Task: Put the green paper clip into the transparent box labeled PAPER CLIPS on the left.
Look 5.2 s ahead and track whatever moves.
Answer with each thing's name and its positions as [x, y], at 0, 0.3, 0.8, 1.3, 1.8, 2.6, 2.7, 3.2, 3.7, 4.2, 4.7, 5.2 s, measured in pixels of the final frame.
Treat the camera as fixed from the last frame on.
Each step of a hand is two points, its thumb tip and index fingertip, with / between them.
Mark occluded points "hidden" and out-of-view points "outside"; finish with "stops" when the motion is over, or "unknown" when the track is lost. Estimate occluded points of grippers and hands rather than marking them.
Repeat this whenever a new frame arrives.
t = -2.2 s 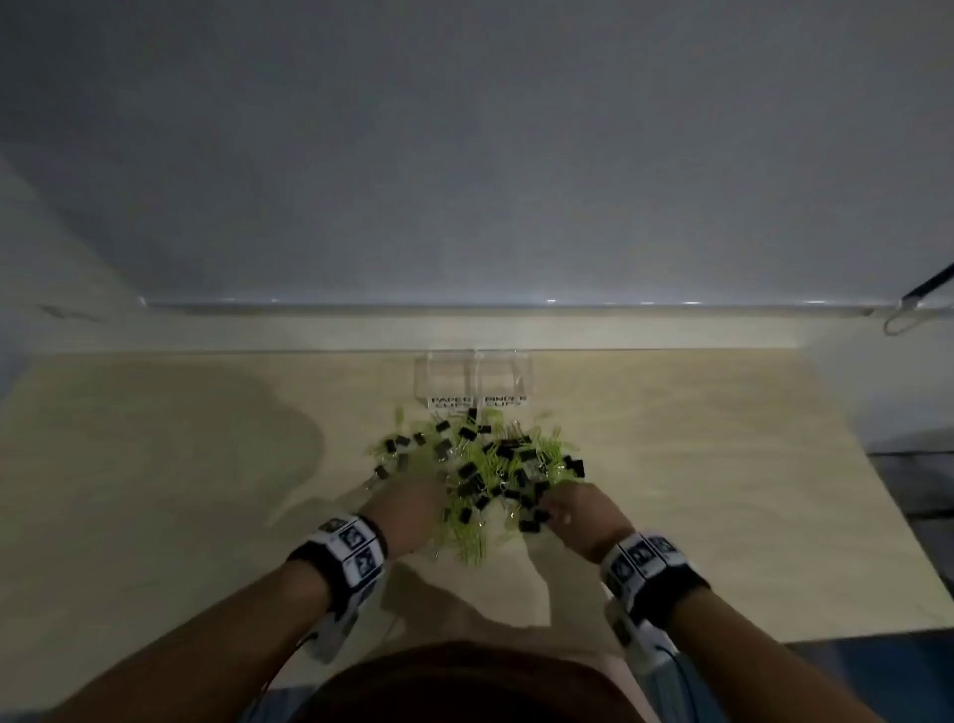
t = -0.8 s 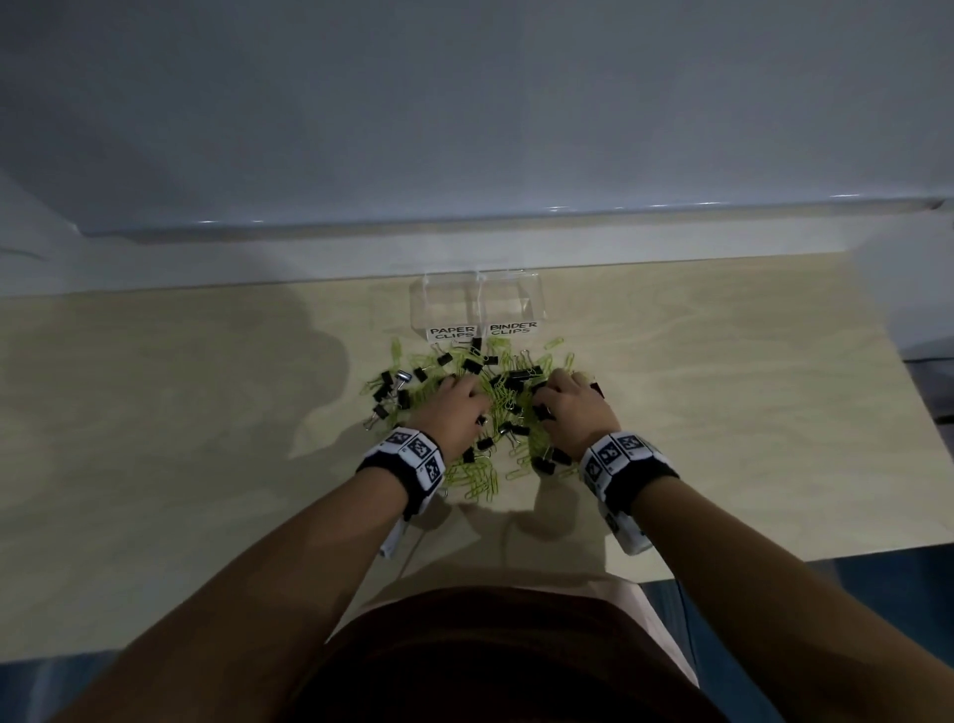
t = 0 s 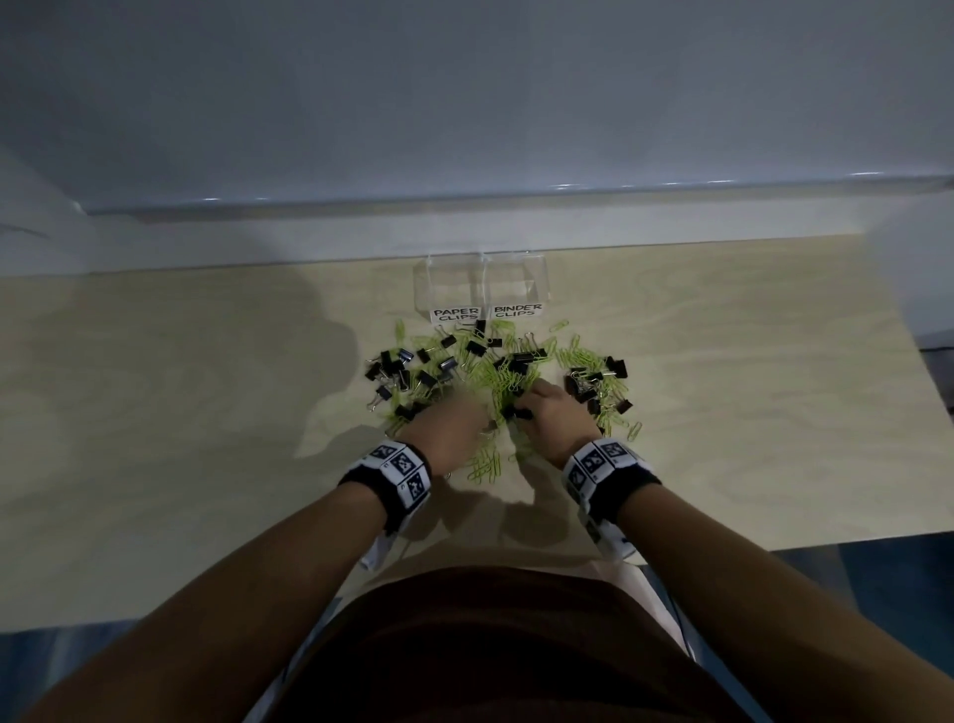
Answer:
bunch of green paper clips: hidden hidden hidden hidden hidden [496, 397] [488, 400] [453, 269] [448, 293] stops
bunch of green paper clips: hidden hidden hidden hidden hidden hidden hidden hidden hidden [490, 417] [499, 399] [480, 347]
bunch of green paper clips: hidden hidden hidden hidden hidden hidden hidden hidden hidden hidden [513, 404] [493, 285]
left hand: [480, 439]/[485, 420] [449, 407]/[456, 385] [496, 416]/[497, 408] [480, 450]/[481, 402] [500, 439]/[501, 416] [487, 411]/[489, 415] [485, 406]/[485, 411] [453, 273]/[454, 272] [495, 415]/[495, 380] [489, 445]/[485, 384] [492, 405]/[492, 398] [481, 350]/[480, 353]
right hand: [524, 414]/[516, 404] [536, 423]/[523, 405] [538, 425]/[524, 409] [540, 433]/[541, 420] [576, 402]/[573, 396] [532, 413]/[527, 421] [537, 410]/[534, 413] [476, 268]/[479, 269] [529, 382]/[496, 375] [517, 430]/[506, 388] [522, 405]/[512, 395] [491, 294]/[491, 288]

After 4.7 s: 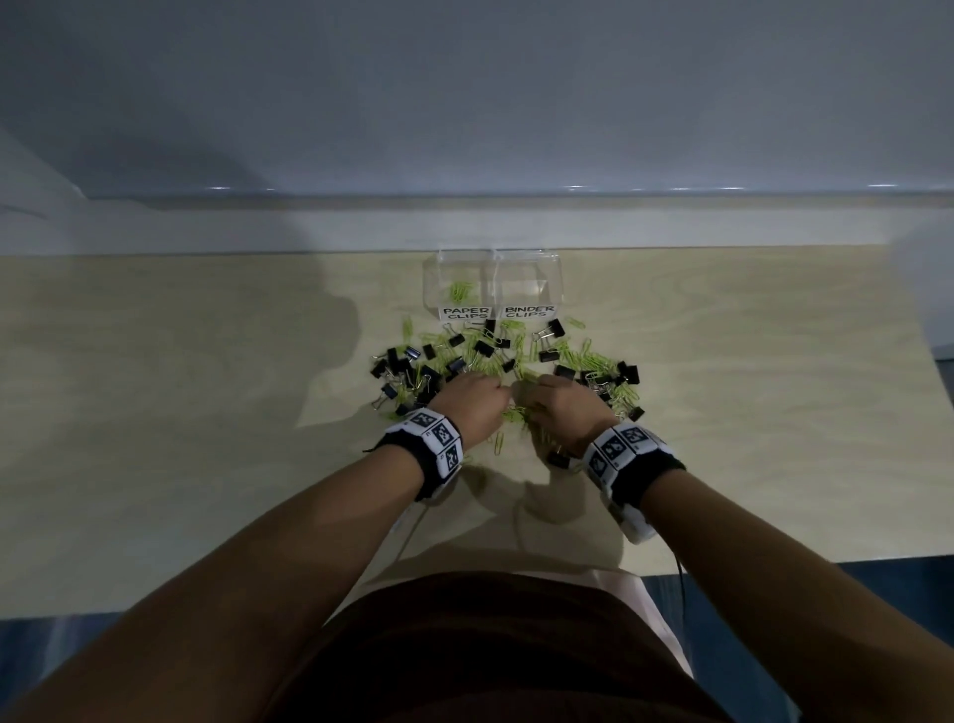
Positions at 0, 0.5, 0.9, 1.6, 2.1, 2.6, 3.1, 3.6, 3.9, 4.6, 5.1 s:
bunch of green paper clips: [507, 402] [491, 350] [465, 256] [465, 293] [465, 293] [465, 293] [465, 293] [465, 293] hidden hidden hidden
bunch of green paper clips: [522, 408] [507, 287] [503, 280] hidden hidden hidden hidden hidden hidden hidden hidden
bunch of green paper clips: hidden hidden hidden hidden hidden hidden [533, 408] [521, 383] [505, 307] hidden hidden
left hand: [500, 409]/[500, 401] [492, 354]/[491, 356] [465, 252]/[462, 254] [487, 359]/[485, 360] [441, 368]/[439, 347] [497, 423]/[494, 382] [504, 437]/[510, 393] [492, 400]/[495, 399] [469, 326]/[469, 326] [444, 323]/[447, 326] [446, 416]/[440, 412]
right hand: [531, 410]/[520, 399] [504, 296]/[504, 290] [517, 286]/[504, 282] [520, 383]/[515, 376] [549, 363]/[539, 357] [530, 443]/[517, 376] [551, 437]/[522, 387] [532, 392]/[533, 386] [506, 317]/[510, 311] [464, 387]/[459, 393] [490, 375]/[488, 376]

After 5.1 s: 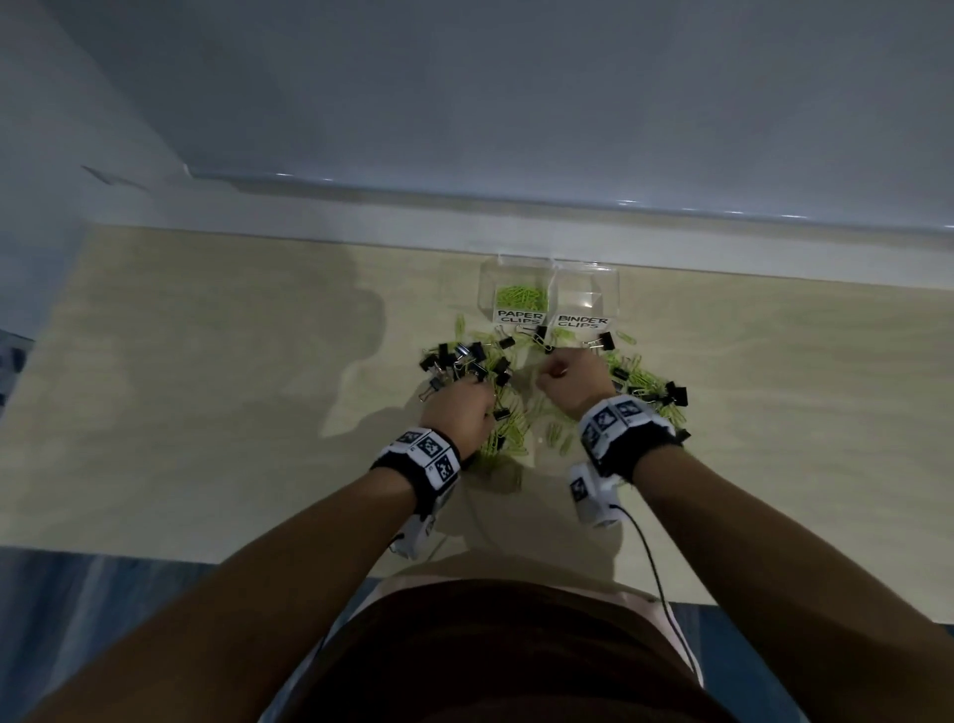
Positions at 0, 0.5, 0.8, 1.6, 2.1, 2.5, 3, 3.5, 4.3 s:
black binder clip: [465, 459] [465, 459] [465, 459] [465, 459] [463, 458] [391, 381] [374, 374] stops
left hand: [491, 413]/[485, 409] [414, 382]/[423, 364] [453, 408]/[461, 388] [411, 386]/[413, 365] [463, 466]/[468, 441] [404, 392]/[390, 370] [481, 397]/[475, 376] [474, 384]/[473, 364] [492, 388]/[491, 371]
right hand: [539, 378]/[536, 379] [495, 415]/[501, 405] [536, 407]/[518, 400] [499, 452]/[491, 438] [500, 451]/[490, 436] [524, 437]/[505, 427] [574, 414]/[537, 390] [527, 370]/[505, 352] [510, 386]/[504, 371]

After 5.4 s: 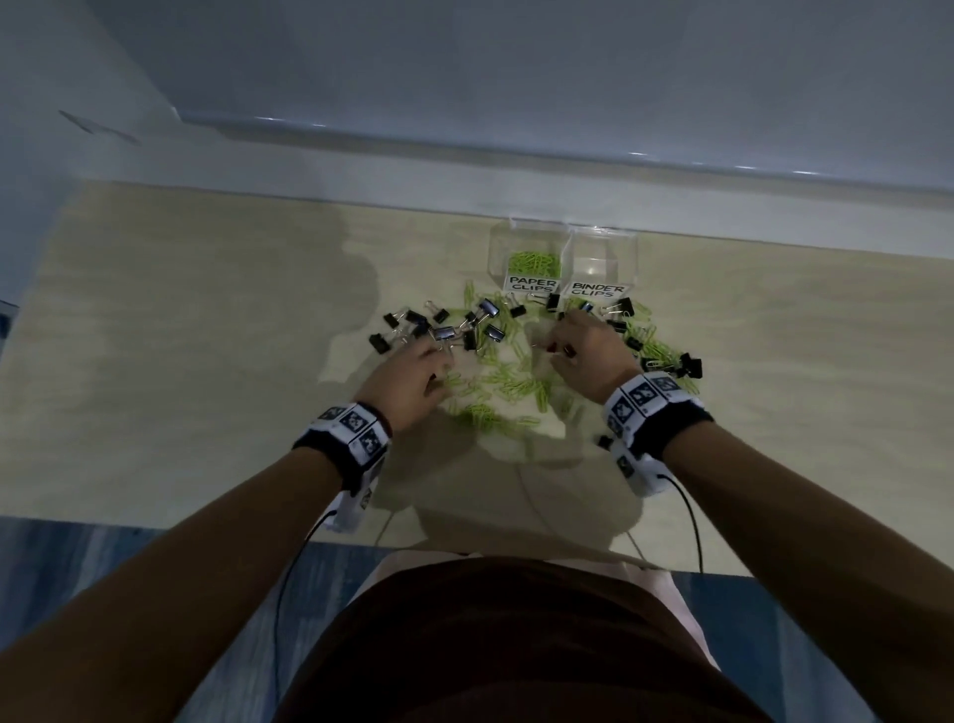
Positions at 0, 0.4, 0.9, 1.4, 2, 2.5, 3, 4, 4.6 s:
bunch of green paper clips: hidden [486, 415] [499, 388] [529, 249] hidden hidden hidden hidden hidden
bunch of green paper clips: hidden [539, 389] [537, 383] [557, 240] hidden hidden hidden hidden hidden
bunch of green paper clips: hidden hidden hidden hidden [506, 390] [511, 355] [517, 317] hidden hidden
left hand: [451, 387]/[451, 360] [487, 428]/[478, 374] [491, 401]/[498, 388] [522, 261]/[527, 251] [507, 418]/[506, 364] [511, 400]/[509, 388] [519, 322]/[517, 315] [416, 379]/[412, 357] [410, 341]/[424, 316]
right hand: [558, 358]/[550, 349] [529, 425]/[540, 373] [553, 391]/[546, 382] [568, 250]/[556, 235] [530, 412]/[515, 366] [545, 411]/[528, 383] [564, 350]/[559, 346] [512, 320]/[482, 306] [471, 344]/[457, 324]

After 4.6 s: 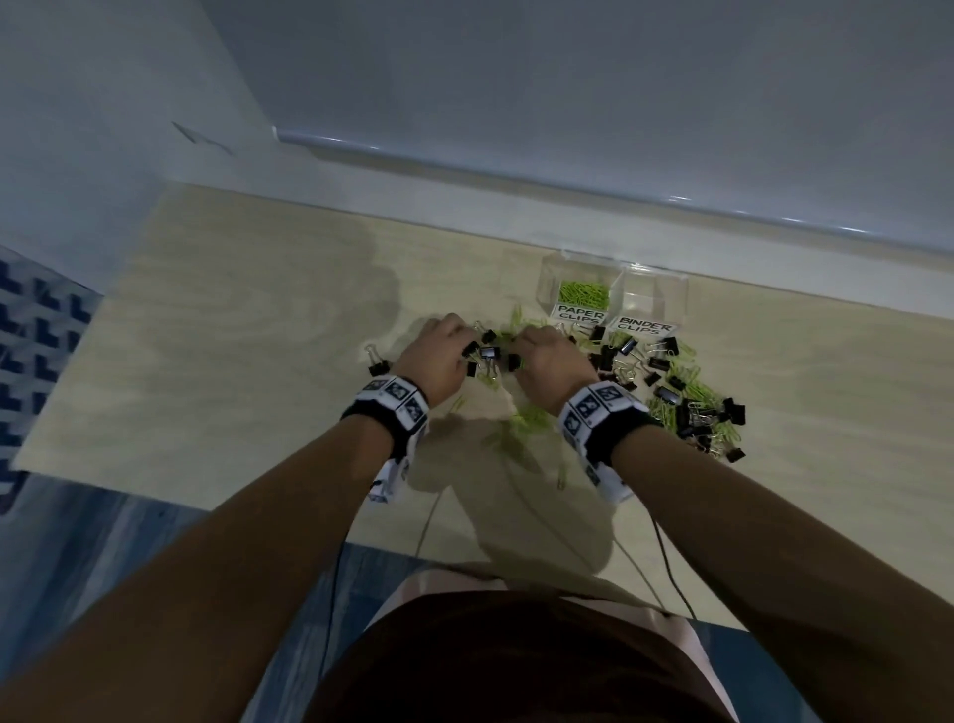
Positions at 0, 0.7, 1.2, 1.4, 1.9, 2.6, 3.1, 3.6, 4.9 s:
black binder clip: hidden [464, 332] [464, 332] [464, 332] [493, 337] [446, 293] stops
left hand: [459, 357]/[474, 335] [442, 362]/[450, 348] [454, 363]/[443, 358] [436, 344]/[441, 328] [484, 331]/[485, 327] [504, 358]/[522, 335] [540, 367]/[544, 362] [549, 386]/[554, 377] [489, 398]/[487, 368]
right hand: [518, 366]/[506, 345] [570, 370]/[554, 344] [522, 362]/[498, 345] [544, 351]/[531, 343] [564, 392]/[553, 377] [608, 390]/[603, 380] [600, 373]/[591, 362] [599, 374]/[581, 360] [569, 359]/[548, 338]

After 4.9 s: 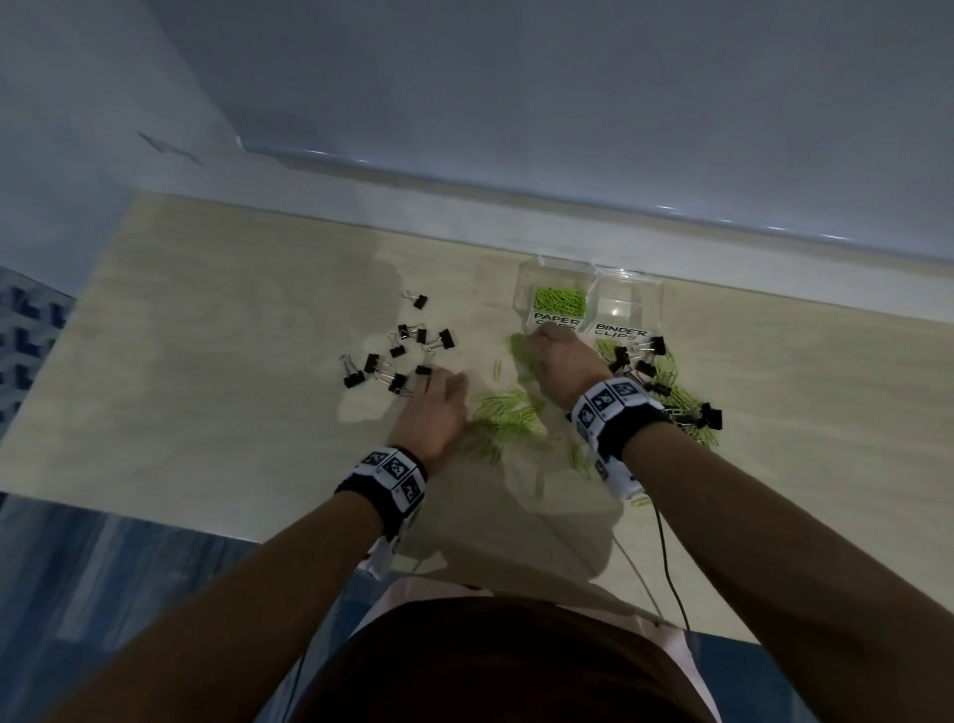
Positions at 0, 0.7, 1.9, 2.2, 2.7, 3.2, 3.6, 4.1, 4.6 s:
bunch of green paper clips: [507, 413] [522, 424] [509, 427] [509, 427] [513, 432] [530, 416] [566, 300] stops
left hand: [465, 407]/[464, 376] [501, 420]/[503, 411] [441, 390]/[459, 367] [481, 403]/[492, 384] [505, 457]/[511, 402] [506, 408]/[512, 402] [544, 322]/[547, 314] [485, 412]/[491, 377] [522, 433]/[523, 407]
right hand: [545, 367]/[524, 345] [543, 427]/[526, 409] [533, 402]/[515, 378] [557, 442]/[533, 424] [523, 457]/[519, 412] [560, 423]/[552, 419] [586, 313]/[582, 310] [568, 423]/[564, 413] [560, 449]/[559, 418]

